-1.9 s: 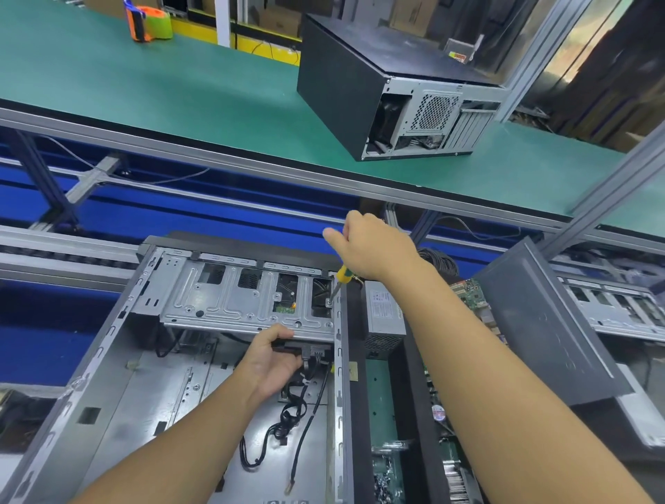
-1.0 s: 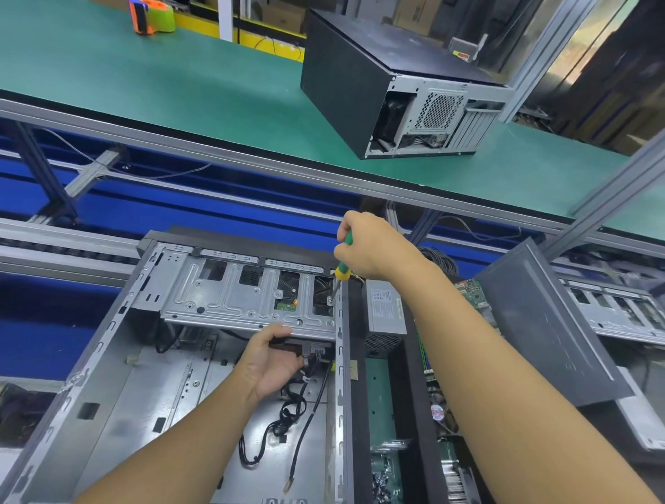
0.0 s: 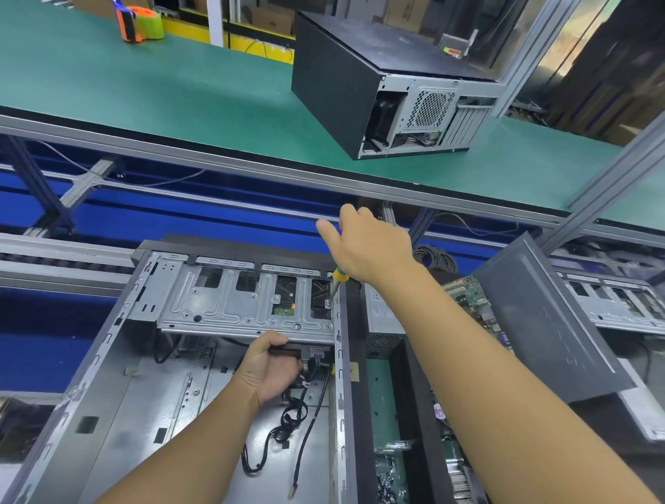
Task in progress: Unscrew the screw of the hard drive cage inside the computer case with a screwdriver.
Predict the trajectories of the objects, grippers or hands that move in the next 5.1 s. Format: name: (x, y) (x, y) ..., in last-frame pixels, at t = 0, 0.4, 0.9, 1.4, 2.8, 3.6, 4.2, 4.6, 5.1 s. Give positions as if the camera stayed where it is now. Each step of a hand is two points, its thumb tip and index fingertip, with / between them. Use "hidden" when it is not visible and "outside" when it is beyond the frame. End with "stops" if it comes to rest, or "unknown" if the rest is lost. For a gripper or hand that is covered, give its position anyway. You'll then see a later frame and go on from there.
green and yellow screwdriver: (341, 274) (339, 276) (344, 275) (342, 277) (380, 276) (348, 347) (275, 422) (289, 451) (301, 413)
left hand: (294, 340)/(310, 331) (294, 340)/(312, 330) (296, 340)/(311, 330) (297, 332)/(300, 335) (325, 300)/(323, 306) (326, 302)/(330, 300) (330, 299)/(331, 297) (325, 301)/(311, 310) (345, 298)/(350, 294)
right hand: (328, 225)/(347, 228) (329, 236)/(340, 235) (335, 224)/(352, 229) (334, 242)/(338, 240) (396, 244)/(385, 232) (364, 303)/(359, 291) (290, 376)/(300, 372) (301, 400)/(313, 360) (323, 358)/(328, 341)

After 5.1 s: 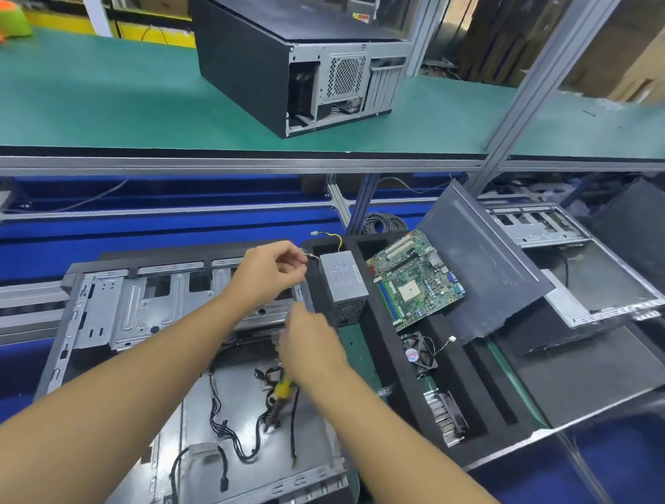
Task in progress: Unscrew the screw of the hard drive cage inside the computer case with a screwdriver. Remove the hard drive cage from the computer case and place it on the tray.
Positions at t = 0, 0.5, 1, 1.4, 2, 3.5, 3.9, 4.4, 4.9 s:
green and yellow screwdriver: (283, 389) (432, 310) (471, 337) (431, 302) (267, 275) (325, 315) (423, 286) (560, 262) (532, 219)
hard drive cage with drive and cables: (259, 316) (259, 316) (259, 316) (259, 316) (259, 316) (266, 307) (379, 249) (539, 216) (496, 201)
left hand: (300, 273)/(304, 268) (394, 323)/(394, 324) (393, 408)/(387, 404) (390, 351)/(396, 363) (239, 342)/(236, 345) (265, 324)/(254, 302) (376, 303)/(372, 298) (454, 331)/(427, 326) (432, 327)/(400, 334)
right hand: (292, 334)/(293, 317) (455, 259)/(448, 268) (492, 294)/(487, 302) (444, 261)/(445, 270) (285, 273)/(287, 275) (285, 314)/(297, 310) (389, 270)/(384, 267) (533, 229)/(530, 229) (502, 204)/(514, 209)

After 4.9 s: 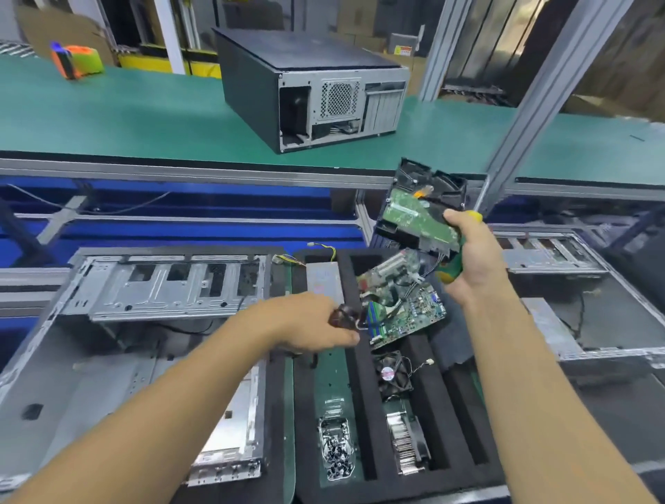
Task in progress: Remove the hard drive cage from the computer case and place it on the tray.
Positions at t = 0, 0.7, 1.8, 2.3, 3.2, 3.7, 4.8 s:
green and yellow screwdriver: (465, 231) (353, 279) (422, 266) (354, 312) (338, 314) (336, 319) (402, 358)
hard drive cage with drive and cables: (422, 210) (313, 269) (395, 302) (351, 338) (331, 351) (331, 352) (337, 355)
left hand: (355, 330)/(321, 332) (216, 371)/(212, 379) (401, 391)/(387, 386) (336, 357)/(336, 359) (311, 382)/(320, 374) (328, 368)/(329, 363) (379, 310)/(383, 310)
right hand: (437, 215)/(447, 220) (330, 267)/(341, 273) (403, 284)/(425, 288) (345, 326)/(359, 327) (327, 335)/(338, 328) (328, 334)/(342, 331) (389, 358)/(386, 354)

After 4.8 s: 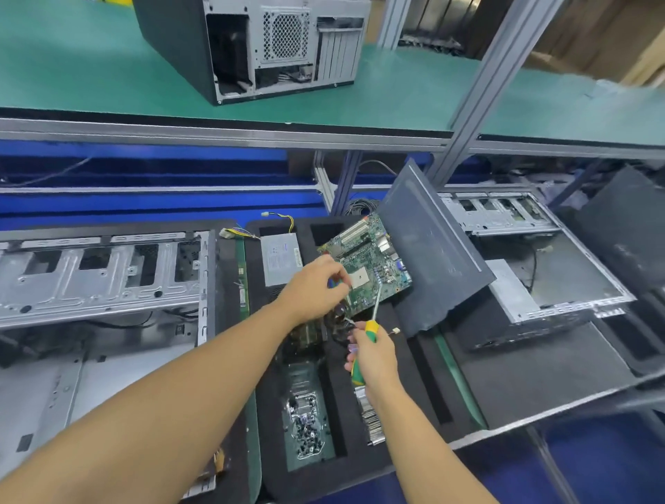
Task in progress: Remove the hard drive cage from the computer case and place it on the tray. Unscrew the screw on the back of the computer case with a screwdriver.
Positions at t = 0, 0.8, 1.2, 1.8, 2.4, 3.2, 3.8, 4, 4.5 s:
green and yellow screwdriver: (370, 333) (342, 321) (141, 344) outside outside outside outside outside outside
left hand: (344, 285)/(347, 286) (273, 289)/(276, 306) (114, 334)/(120, 361) outside outside outside outside outside outside
right hand: (356, 334)/(353, 330) (331, 325)/(329, 313) (134, 363)/(117, 356) outside outside outside outside outside outside

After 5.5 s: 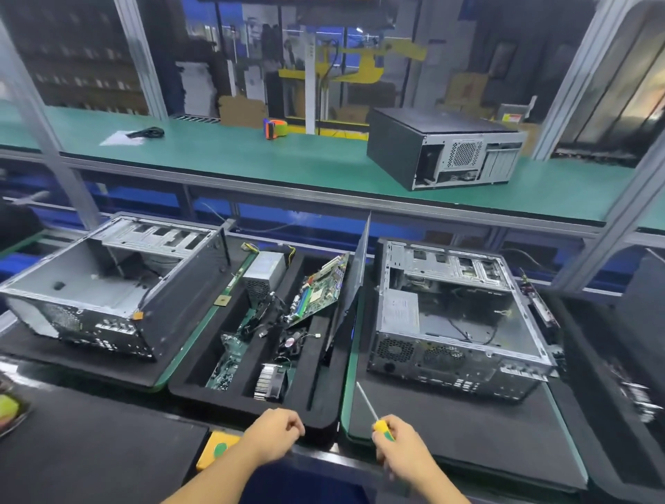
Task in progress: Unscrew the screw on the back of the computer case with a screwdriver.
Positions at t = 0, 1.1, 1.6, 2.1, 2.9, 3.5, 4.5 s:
green and yellow screwdriver: (381, 427) (373, 427) (376, 427) (364, 420) (313, 344) (299, 331) (272, 369)
open computer case with power supply: (457, 315) (457, 315) (457, 315) (457, 315) (457, 315) (311, 287) (313, 293)
left hand: (290, 429)/(301, 439) (296, 428)/(309, 437) (295, 427)/(307, 435) (292, 414)/(304, 423) (247, 331)/(258, 327) (252, 320)/(247, 289) (265, 337)/(280, 302)
right hand: (376, 437)/(374, 439) (369, 434)/(366, 438) (370, 433)/(367, 435) (361, 416)/(355, 421) (313, 348)/(307, 335) (300, 339)/(294, 328) (267, 373)/(264, 365)

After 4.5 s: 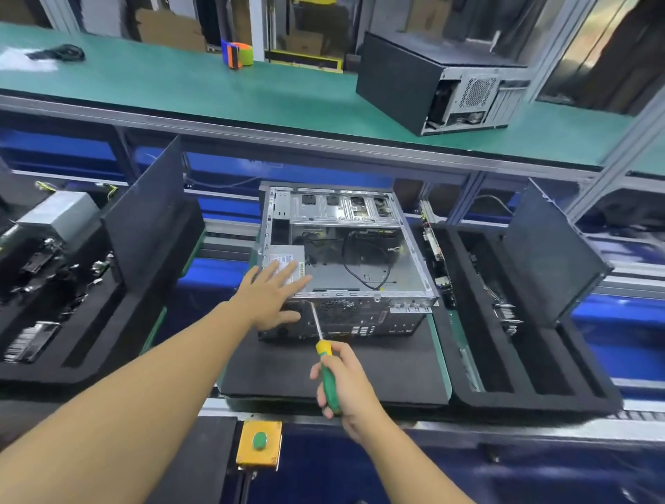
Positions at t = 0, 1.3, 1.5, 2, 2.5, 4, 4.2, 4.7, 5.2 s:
green and yellow screwdriver: (325, 353) (308, 354) (309, 354) (306, 351) (303, 355) (303, 354) (305, 353) (312, 348) (306, 356)
left hand: (299, 315)/(309, 273) (301, 310)/(308, 273) (296, 311)/(301, 268) (288, 309)/(295, 266) (286, 312)/(295, 266) (294, 311)/(296, 266) (296, 312)/(296, 267) (295, 314)/(297, 267) (324, 333)/(308, 360)
right hand: (321, 359)/(314, 350) (308, 353)/(287, 363) (308, 353)/(290, 365) (305, 355)/(277, 364) (303, 359)/(292, 370) (288, 369)/(296, 372) (291, 354)/(293, 368) (296, 365)/(310, 360) (284, 361)/(304, 357)

